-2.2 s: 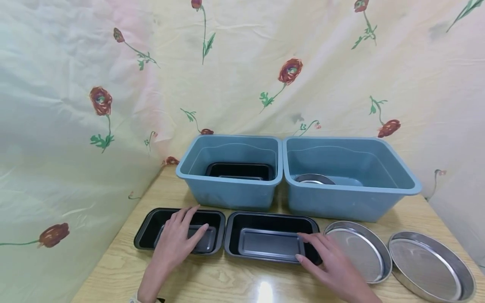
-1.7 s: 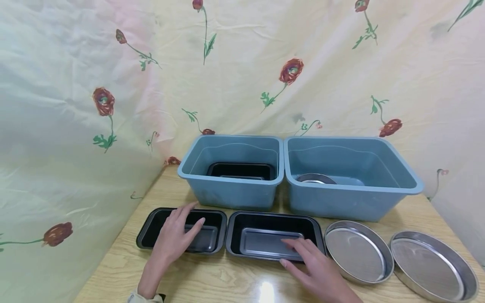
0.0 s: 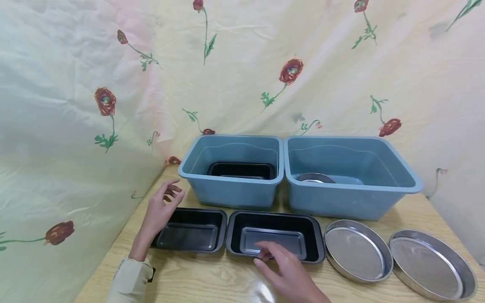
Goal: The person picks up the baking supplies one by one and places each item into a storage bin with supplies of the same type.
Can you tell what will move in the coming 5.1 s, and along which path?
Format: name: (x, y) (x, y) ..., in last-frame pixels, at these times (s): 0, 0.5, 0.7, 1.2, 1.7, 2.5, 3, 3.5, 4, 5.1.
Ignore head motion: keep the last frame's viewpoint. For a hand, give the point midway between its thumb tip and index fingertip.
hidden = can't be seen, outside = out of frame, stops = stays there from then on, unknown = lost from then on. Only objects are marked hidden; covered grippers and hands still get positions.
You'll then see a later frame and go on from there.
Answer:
left hand: (190, 187) (186, 181) (187, 179) (188, 175) (190, 169) stops
right hand: (262, 253) (254, 256) (252, 256) (251, 255) (251, 255) (246, 248) (236, 249) (233, 250) (229, 251) (228, 249)

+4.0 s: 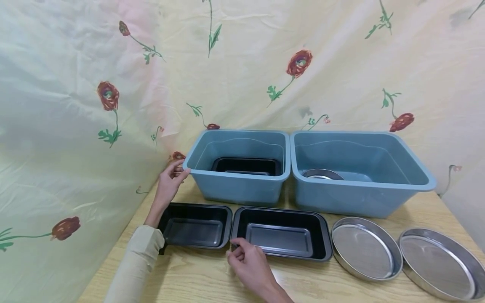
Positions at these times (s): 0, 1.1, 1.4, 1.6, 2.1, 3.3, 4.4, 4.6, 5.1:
right hand: (235, 248) (234, 246) (233, 246) (233, 244) (232, 241) (232, 236) stops

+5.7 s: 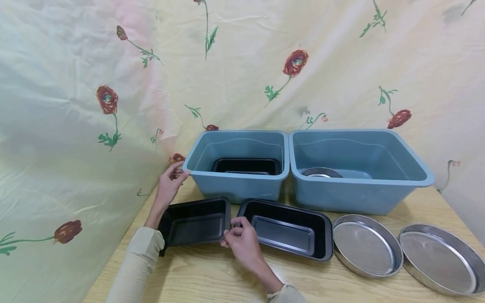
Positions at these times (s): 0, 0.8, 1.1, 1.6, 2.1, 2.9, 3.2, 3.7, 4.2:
black rectangular loaf pan: (191, 223) (198, 224) (199, 223) (200, 223) (206, 223) (211, 222) (214, 222) (218, 220) (220, 219)
right hand: (234, 227) (241, 226) (242, 226) (246, 225) (252, 226) (262, 224) (265, 224) (271, 223) (276, 223)

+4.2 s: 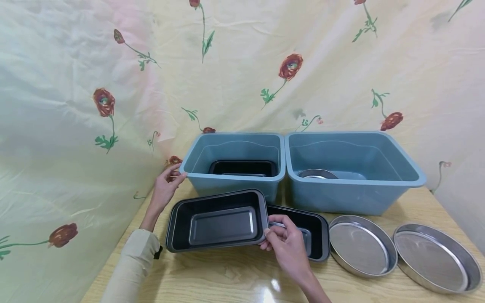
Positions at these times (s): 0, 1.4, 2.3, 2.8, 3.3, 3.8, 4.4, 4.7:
black rectangular loaf pan: (217, 221) (227, 197) (232, 184) (233, 179) (232, 174) (233, 170) (234, 166) (234, 164)
right hand: (273, 224) (291, 206) (294, 195) (294, 189) (290, 184) (289, 180) (289, 176) (288, 174)

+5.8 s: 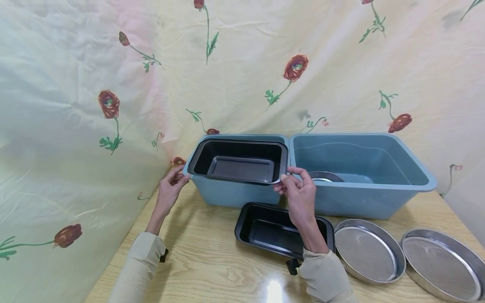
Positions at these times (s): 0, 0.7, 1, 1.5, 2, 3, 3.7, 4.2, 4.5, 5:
black rectangular loaf pan: (239, 162) (240, 156) (239, 155) (240, 155) (240, 155) (245, 170) stops
right hand: (292, 172) (289, 167) (288, 165) (286, 163) (283, 159) (278, 157) (296, 175) (306, 185) (309, 189) (318, 196)

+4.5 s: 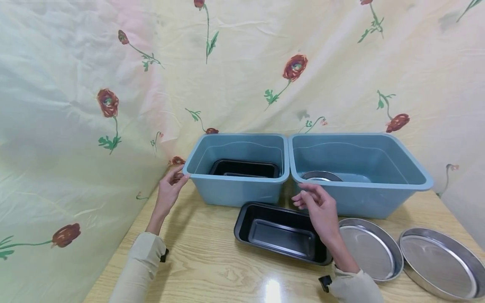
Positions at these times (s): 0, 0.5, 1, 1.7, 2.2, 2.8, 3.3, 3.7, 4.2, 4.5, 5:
right hand: (308, 188) (317, 195) (326, 203) (336, 215) (342, 221) (348, 230) (350, 235) (350, 240) (349, 247) (348, 251) (343, 253)

